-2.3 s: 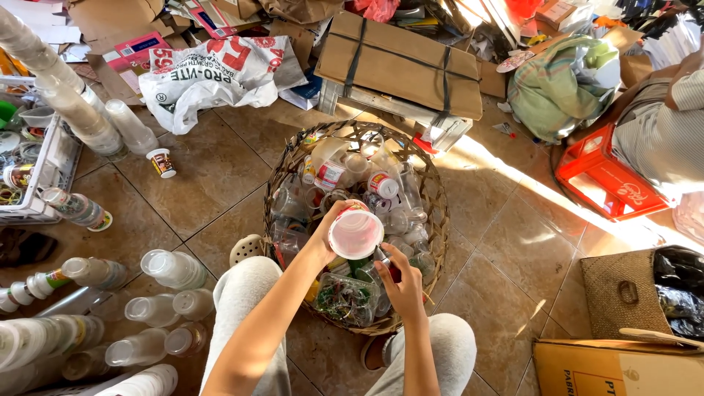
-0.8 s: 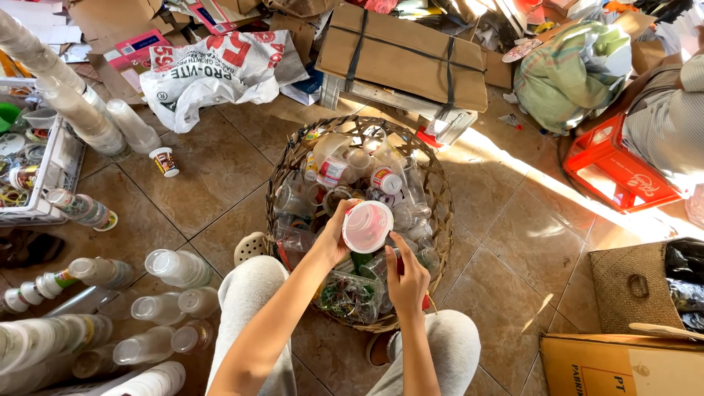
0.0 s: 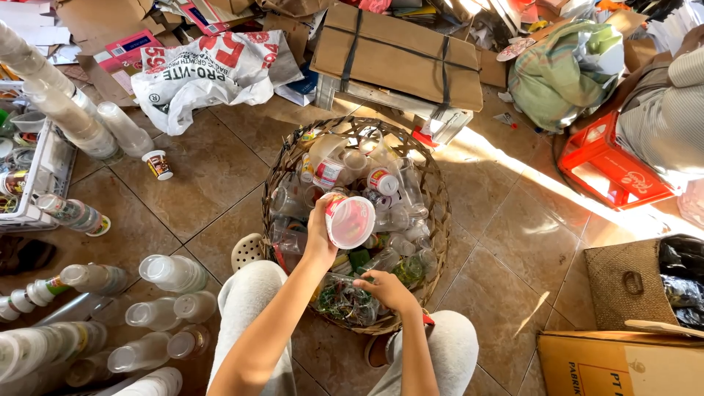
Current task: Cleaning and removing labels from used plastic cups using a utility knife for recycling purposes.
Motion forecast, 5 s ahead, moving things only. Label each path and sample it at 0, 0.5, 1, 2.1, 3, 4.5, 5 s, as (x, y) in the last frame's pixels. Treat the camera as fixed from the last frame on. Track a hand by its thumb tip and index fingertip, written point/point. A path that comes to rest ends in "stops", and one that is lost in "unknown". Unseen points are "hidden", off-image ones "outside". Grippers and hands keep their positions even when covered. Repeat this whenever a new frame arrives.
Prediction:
white plastic cup with pink label: (349, 220) (359, 225) (368, 231) (371, 236) (362, 230) (380, 230) (377, 221)
red utility knife: (405, 304) (404, 275) (404, 277) (409, 277) (416, 275) (410, 273) (395, 284)
left hand: (330, 193)/(328, 203) (355, 203)/(343, 200) (370, 216)/(352, 208) (368, 211)/(357, 210) (357, 197)/(351, 202) (369, 203)/(376, 202) (359, 207)/(379, 198)
right hand: (359, 281)/(364, 281) (391, 245)/(403, 229) (393, 245)/(415, 228) (398, 252)/(419, 241) (398, 254)/(424, 248) (401, 254)/(421, 251) (391, 245)/(415, 245)

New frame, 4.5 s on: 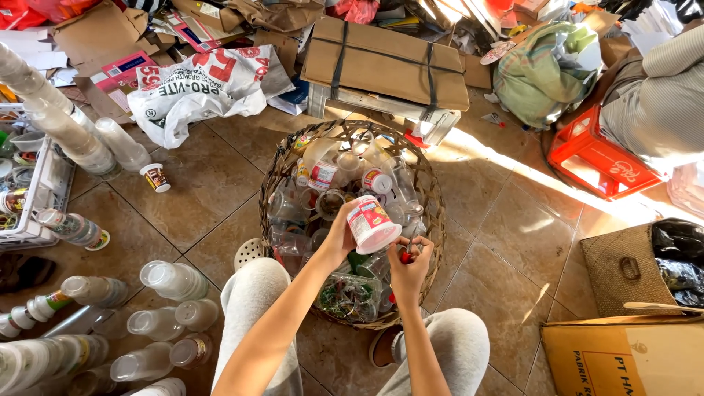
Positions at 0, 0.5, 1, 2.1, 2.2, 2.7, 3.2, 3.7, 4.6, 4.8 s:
white plastic cup with pink label: (372, 224) (368, 217) (363, 217) (361, 217) (362, 218) (353, 216) (345, 212) (347, 218) (342, 232) (343, 234)
red utility knife: (403, 264) (389, 276) (389, 270) (388, 271) (387, 269) (393, 269) (385, 258) (384, 261) (389, 275) (389, 280)
left hand: (359, 198)/(366, 198) (350, 203)/(369, 195) (348, 206)/(362, 202) (358, 210)/(349, 204) (357, 208)/(346, 202) (337, 201)/(348, 203) (318, 191)/(341, 195) (323, 194)/(350, 198) (317, 213)/(340, 215) (316, 215)/(341, 212)
right hand: (393, 246)/(412, 242) (384, 239)/(406, 238) (383, 237)/(404, 235) (375, 241)/(398, 236) (375, 241)/(398, 237) (373, 243)/(395, 235) (365, 259)/(380, 246) (372, 250)/(369, 235) (369, 263)/(365, 257) (368, 273)/(374, 269)

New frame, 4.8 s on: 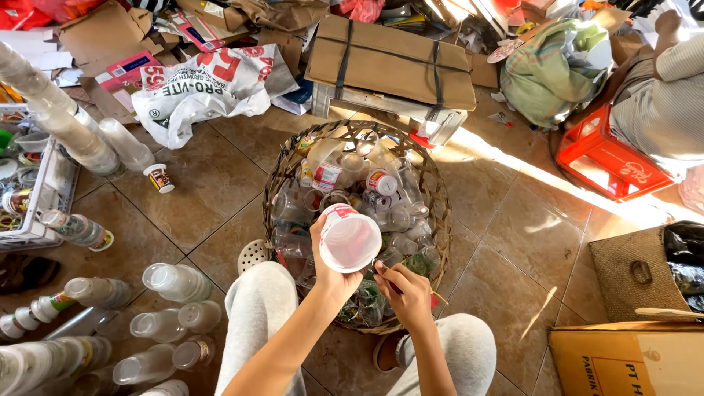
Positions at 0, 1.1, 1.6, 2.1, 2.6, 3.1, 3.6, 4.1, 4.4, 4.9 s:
white plastic cup with pink label: (349, 239) (358, 229) (362, 235) (395, 247) (397, 248) (391, 253) (386, 243) (389, 245) (389, 250) (399, 256)
red utility knife: (396, 286) (450, 269) (418, 323) (431, 310) (427, 294) (423, 279) (423, 280) (431, 283) (425, 286) (431, 299)
left hand: (321, 219)/(346, 216) (324, 204)/(355, 197) (323, 226)/(367, 191) (365, 257)/(373, 200) (385, 247)/(392, 208) (395, 241)/(407, 227) (389, 250)/(403, 245) (388, 259)/(402, 253) (392, 256)/(400, 252) (407, 273)/(410, 271)
right hand: (374, 278)/(380, 274) (426, 257)/(429, 255) (410, 287)/(408, 251) (443, 270)/(437, 249) (434, 261)/(432, 245) (420, 264)/(420, 247) (419, 274)/(435, 243) (428, 277)/(440, 251) (419, 285)/(440, 250) (423, 299)/(434, 283)

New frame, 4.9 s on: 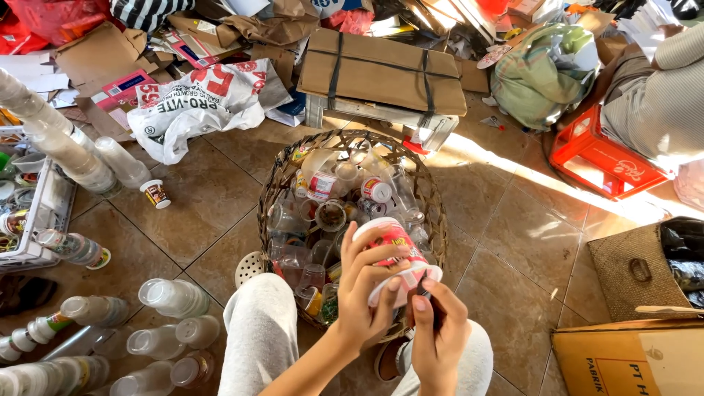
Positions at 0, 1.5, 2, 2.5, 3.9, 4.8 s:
white plastic cup with pink label: (393, 259) (390, 267) (389, 256) (390, 277) (393, 275) (391, 270)
red utility knife: (427, 301) (428, 301) (428, 308) (436, 299) (441, 327) (433, 317)
left hand: (401, 275)/(404, 273) (419, 301)/(421, 293) (393, 270)/(392, 259) (394, 258)/(406, 250) (424, 317)/(426, 317) (420, 305)/(427, 305)
right hand: (420, 302)/(430, 286) (435, 292)/(437, 286) (419, 312)/(424, 304) (435, 296)/(439, 288) (420, 333)/(425, 327) (421, 318)/(427, 314)

